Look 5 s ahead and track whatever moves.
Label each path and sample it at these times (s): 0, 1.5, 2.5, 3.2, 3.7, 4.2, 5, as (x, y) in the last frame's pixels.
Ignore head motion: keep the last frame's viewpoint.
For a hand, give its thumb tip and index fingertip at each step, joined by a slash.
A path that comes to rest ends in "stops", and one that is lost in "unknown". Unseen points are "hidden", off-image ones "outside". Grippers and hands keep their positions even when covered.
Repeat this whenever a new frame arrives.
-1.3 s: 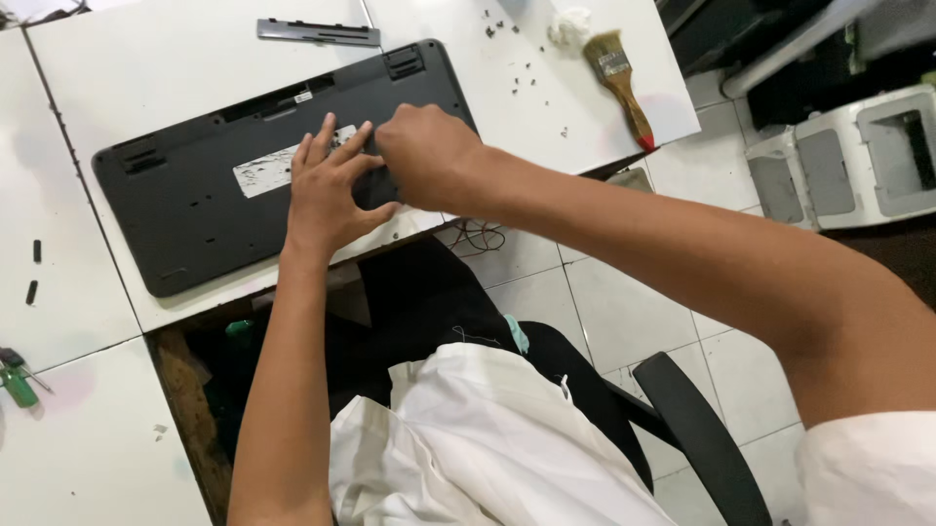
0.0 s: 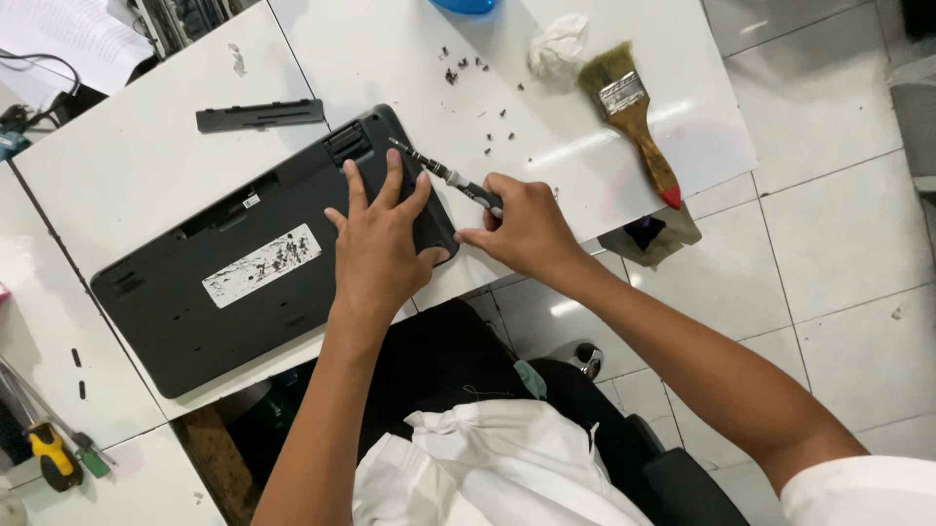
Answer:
black and silver precision screwdriver: (465, 186) (640, 166) (537, 255) (478, 324) (496, 321) (505, 339) (488, 264)
tiny dark screw: hidden hidden hidden (408, 291) (431, 297) (449, 302) (417, 260)
left hand: (443, 262)/(429, 183) (450, 185)/(450, 161) (416, 216)/(412, 190) (406, 298)/(403, 275) (430, 302)/(421, 284) (445, 304)/(445, 291) (425, 246)/(410, 202)
right hand: (464, 233)/(492, 220) (613, 174)/(612, 220) (530, 268)/(558, 292) (505, 334)/(480, 305) (536, 333)/(506, 313) (521, 353)/(507, 330) (505, 273)/(495, 256)

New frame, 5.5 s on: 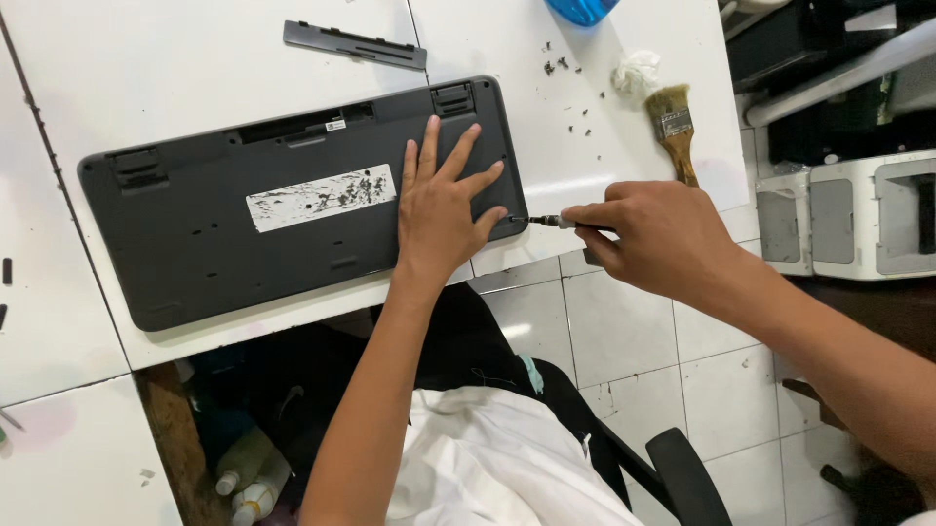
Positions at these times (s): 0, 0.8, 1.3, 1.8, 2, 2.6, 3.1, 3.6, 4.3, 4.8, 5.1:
black and silver precision screwdriver: (567, 221) (537, 214) (533, 217) (514, 218) (523, 216) (547, 213) (522, 218) (539, 220) (534, 222) (552, 208) (550, 214)
right hand: (586, 229)/(573, 219) (539, 213)/(537, 205) (546, 220)/(542, 213) (522, 210)/(509, 183) (537, 201)/(517, 191) (559, 222)/(571, 215) (545, 195)/(544, 188) (550, 224)/(533, 206) (561, 223)/(552, 211) (547, 205)/(559, 185) (553, 200)/(592, 225)

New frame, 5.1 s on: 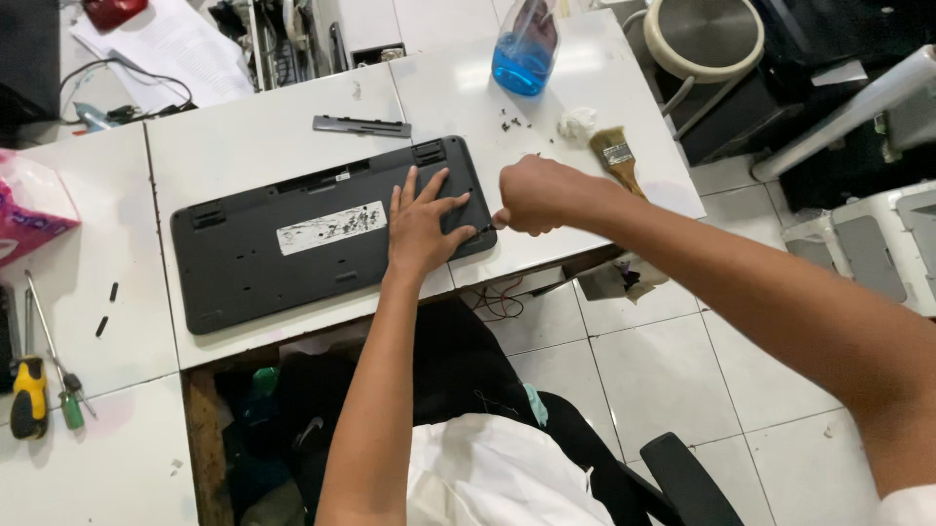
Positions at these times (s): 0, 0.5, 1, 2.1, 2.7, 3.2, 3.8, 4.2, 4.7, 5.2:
black keyboard: (333, 232) (333, 232) (333, 232) (333, 232) (333, 232) (333, 232) (329, 230) (323, 231) (319, 228) (313, 225)
black and silver precision screwdriver: (497, 225) (621, 193) (644, 219) (451, 412) (434, 453) (404, 398) (297, 282) (280, 281) (260, 297) hidden
tiny dark screw: hidden hidden hidden (392, 426) (350, 479) (342, 401) (251, 303) hidden hidden hidden
left hand: (472, 234)/(467, 198) (520, 187)/(516, 168) (512, 176)/(511, 173) (399, 441)/(377, 422) (360, 482)/(343, 478) (344, 437)/(312, 378) (271, 287)/(262, 277) (269, 288)/(261, 278) (266, 287)/(260, 277) (298, 300)/(276, 277)
right hand: (499, 214)/(533, 230) (642, 195)/(635, 213) (665, 224)/(651, 225) (479, 418)/(449, 399) (443, 456)/(433, 456) (420, 400)/(401, 393) (299, 280)/(295, 272) (281, 280)/(283, 274) (272, 284)/(292, 289) (251, 262)/(257, 272)

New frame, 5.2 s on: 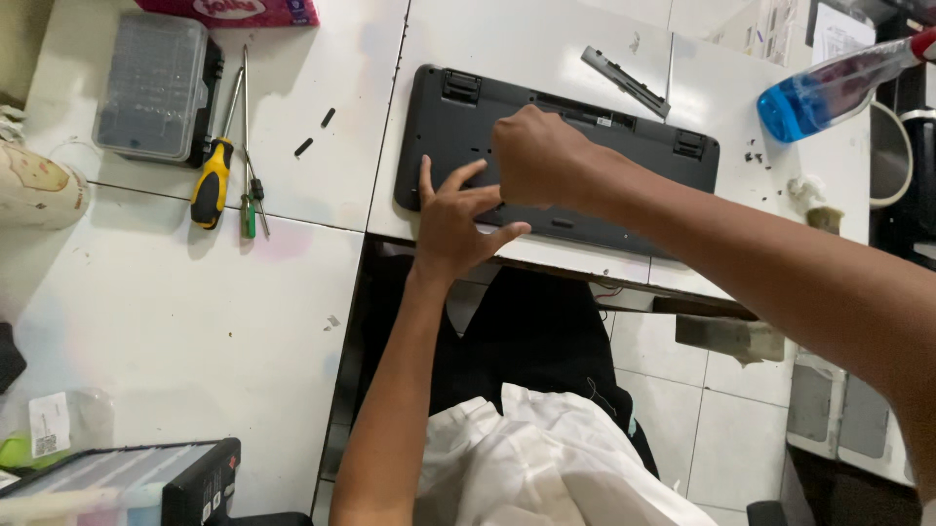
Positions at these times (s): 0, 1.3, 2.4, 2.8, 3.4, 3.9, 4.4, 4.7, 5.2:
black and silver precision screwdriver: hidden hidden hidden hidden hidden (517, 200) (526, 208) (531, 213) (719, 228)
left hand: (524, 229)/(515, 196) (502, 223)/(497, 189) (510, 205)/(500, 186) (500, 205)/(487, 180) (430, 175)/(410, 143) (434, 179)/(406, 148) (442, 208)/(414, 179) (442, 208)/(414, 180) (510, 243)/(513, 227)
right hand: (515, 173)/(526, 186) (510, 183)/(516, 192) (516, 178)/(518, 177) (512, 194)/(520, 195) (505, 197)/(513, 202) (544, 183)/(551, 190) (534, 207)/(540, 213) (558, 192)/(560, 195) (740, 226)/(727, 230)

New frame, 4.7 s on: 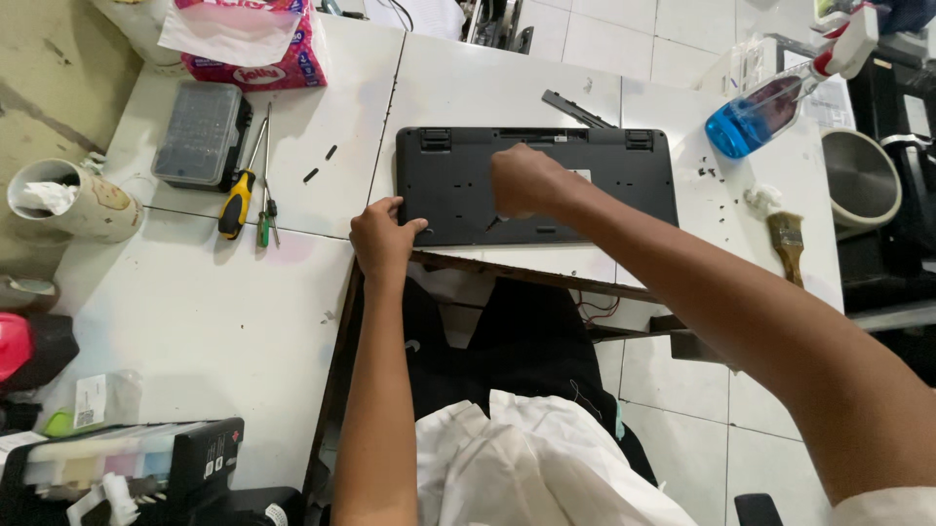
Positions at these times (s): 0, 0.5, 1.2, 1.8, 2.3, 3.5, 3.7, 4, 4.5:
black and silver precision screwdriver: (494, 221) (654, 220) (712, 291) (740, 288) (726, 293) (525, 324) (504, 329) (487, 308) (451, 232)
tiny dark screw: hidden hidden hidden hidden hidden (475, 321) (459, 331) (438, 294) (397, 230)
left hand: (422, 223)/(398, 201) (480, 249)/(482, 236) (483, 266)/(485, 260) (721, 236)/(726, 224) (712, 228)/(712, 225) (477, 325)/(473, 319) (458, 334)/(460, 330) (455, 310)/(462, 289) (402, 226)/(380, 196)
right hand: (515, 202)/(517, 204) (669, 217)/(662, 223) (714, 302)/(718, 292) (745, 294)/(733, 297) (733, 298)/(719, 298) (539, 337)/(529, 314) (512, 343)/(500, 318) (489, 317)/(483, 303) (457, 234)/(456, 225)

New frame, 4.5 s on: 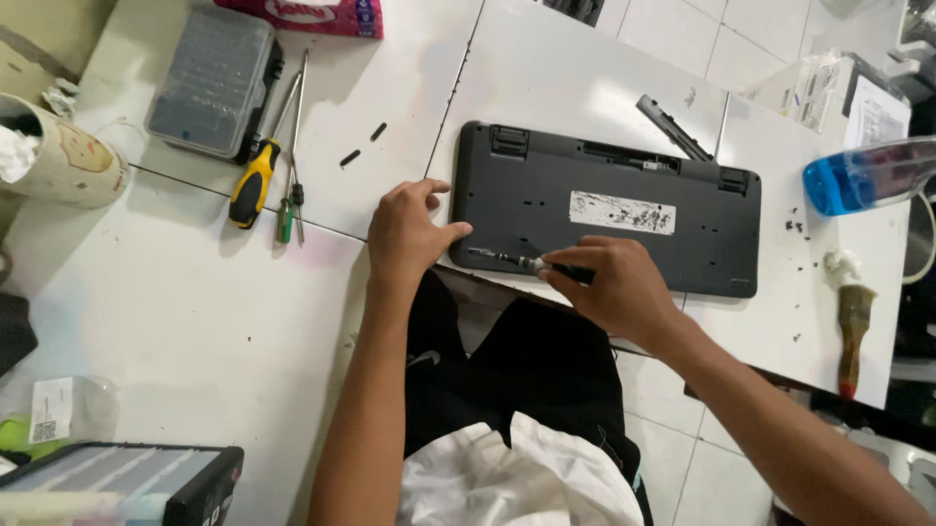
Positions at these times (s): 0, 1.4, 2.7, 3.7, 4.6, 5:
black keyboard: (611, 213) (602, 208) (632, 217) (638, 225) stops
black and silver precision screwdriver: (538, 264) (563, 226) (569, 234) (603, 255) (630, 322) (608, 320)
tiny dark screw: (471, 248) (510, 218) (525, 204) (538, 225) (546, 276) (531, 281)
left hand: (465, 233)/(444, 191) (480, 241)/(427, 195) (491, 254)/(423, 219) (526, 217)/(527, 210) (525, 260)/(532, 255) (522, 266)/(523, 263)
right hand: (546, 270)/(544, 257) (570, 226)/(566, 215) (572, 238)/(571, 226) (609, 259)/(609, 241) (642, 327)/(641, 321) (613, 326)/(608, 299)

